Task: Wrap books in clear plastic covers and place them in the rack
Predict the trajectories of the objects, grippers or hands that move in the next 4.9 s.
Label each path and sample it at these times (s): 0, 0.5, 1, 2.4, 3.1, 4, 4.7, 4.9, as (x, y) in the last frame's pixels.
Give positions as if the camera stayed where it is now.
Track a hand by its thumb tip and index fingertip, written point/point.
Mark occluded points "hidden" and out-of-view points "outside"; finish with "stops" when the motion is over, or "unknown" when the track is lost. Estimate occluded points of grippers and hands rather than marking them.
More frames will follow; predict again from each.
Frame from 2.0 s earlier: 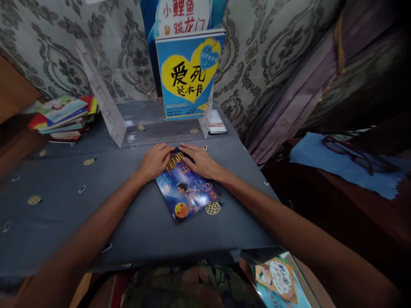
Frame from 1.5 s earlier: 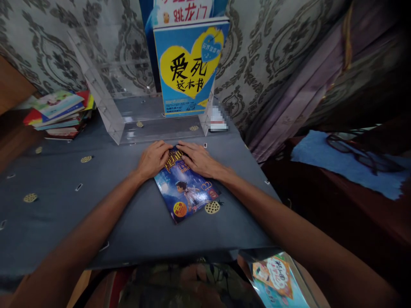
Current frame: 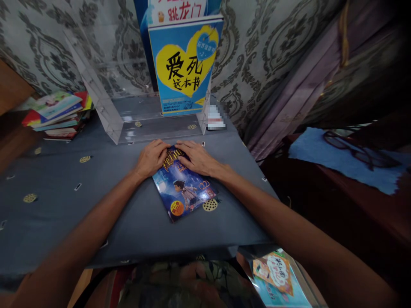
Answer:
dark blue book with gold title: (181, 182) (181, 184) (181, 183) (181, 174) (181, 171) (184, 169) stops
left hand: (166, 149)/(172, 148) (166, 148)/(172, 148) (159, 150)/(159, 142) (161, 148)/(161, 144) (160, 144)/(161, 145) (173, 156)/(174, 154) (176, 159)/(177, 154) (175, 160)/(177, 154)
right hand: (177, 157)/(172, 147) (177, 158)/(174, 148) (177, 157)/(176, 148) (184, 152)/(184, 142) (186, 142)/(184, 141) (197, 132)/(194, 140) stops

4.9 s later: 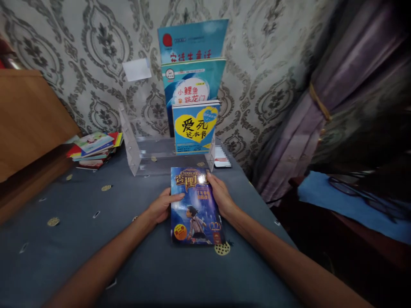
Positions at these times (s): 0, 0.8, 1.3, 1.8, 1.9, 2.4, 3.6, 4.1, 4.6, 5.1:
dark blue book with gold title: (195, 204) (194, 204) (193, 204) (183, 194) (183, 195) (185, 184) (190, 153) (193, 149) (196, 145) (194, 148)
left hand: (187, 195)/(188, 189) (184, 197)/(186, 191) (184, 197)/(186, 191) (176, 188)/(177, 181) (175, 188)/(177, 182) (176, 187)/(175, 178) (180, 161)/(178, 153) unknown
right hand: (205, 172)/(201, 179) (203, 172)/(199, 177) (202, 173)/(199, 178) (193, 184)/(192, 180) (193, 185)/(192, 181) (199, 178)/(196, 172) unknown

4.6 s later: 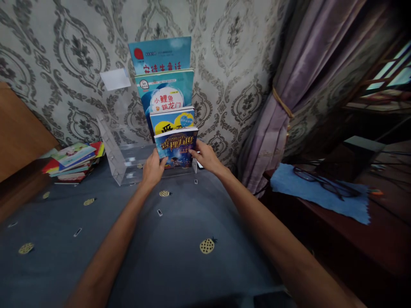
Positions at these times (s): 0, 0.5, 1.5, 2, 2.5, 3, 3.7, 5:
dark blue book with gold title: (177, 149) (176, 152) (177, 153) (177, 154) (177, 153) (178, 154) (179, 160) (180, 156)
left hand: (166, 158)/(164, 153) (164, 159)/(158, 158) (165, 160)/(161, 162) (164, 160)/(159, 161) (165, 160)/(160, 161) (166, 160)/(160, 160) (164, 163)/(162, 158) (76, 167)/(75, 163)
right hand: (188, 151)/(188, 147) (192, 149)/(190, 143) (195, 148)/(191, 143) (195, 147)/(192, 141) (195, 147)/(190, 145) (197, 147)/(192, 144) (207, 129)/(199, 127) (152, 218)/(143, 216)

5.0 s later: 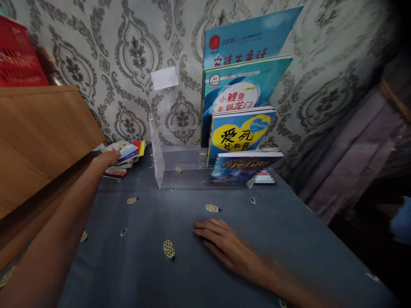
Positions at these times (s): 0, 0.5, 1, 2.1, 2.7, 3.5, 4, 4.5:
pale green book with girl on cover: (122, 150) (121, 153) (120, 157) hidden hidden (173, 243) (225, 250) (236, 243)
right hand: (204, 242)/(192, 235) (204, 242)/(194, 238) (205, 244)/(193, 240) (205, 245)/(193, 242) (205, 246)/(195, 242) (220, 215)/(211, 209) (235, 202)/(227, 196) (246, 209)/(236, 201)

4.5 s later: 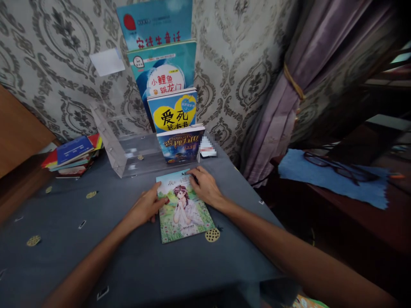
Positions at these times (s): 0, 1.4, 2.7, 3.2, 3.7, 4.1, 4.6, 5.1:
left hand: (166, 198)/(161, 183) (162, 183)/(165, 179) (183, 178)/(189, 173) (184, 181)/(190, 179) (185, 183)/(191, 181) (185, 183)/(191, 180) (183, 180)/(192, 172) (183, 179)/(187, 174)
right hand: (191, 177)/(186, 174) (195, 174)/(187, 171) (195, 173)/(188, 166) stops

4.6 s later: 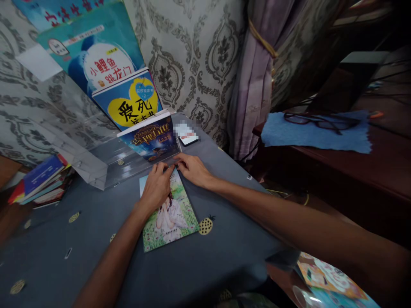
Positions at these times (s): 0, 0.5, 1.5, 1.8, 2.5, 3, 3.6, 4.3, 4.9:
pale green book with girl on cover: (167, 208) (167, 208) (166, 207) (166, 207) (166, 201) (154, 204) stops
left hand: (166, 177)/(175, 166) (166, 176)/(170, 169) (170, 192)/(184, 188) (176, 208)/(189, 202) (194, 228)/(193, 211) (186, 216)/(176, 222) (180, 194)/(173, 197) stops
right hand: (179, 164)/(171, 159) (179, 164)/(171, 159) (179, 164)/(171, 160) (179, 164)/(170, 160) (179, 165)/(170, 162) (176, 164)/(171, 167) (184, 162)/(177, 167) (183, 164)/(177, 171) (183, 165)/(177, 172)

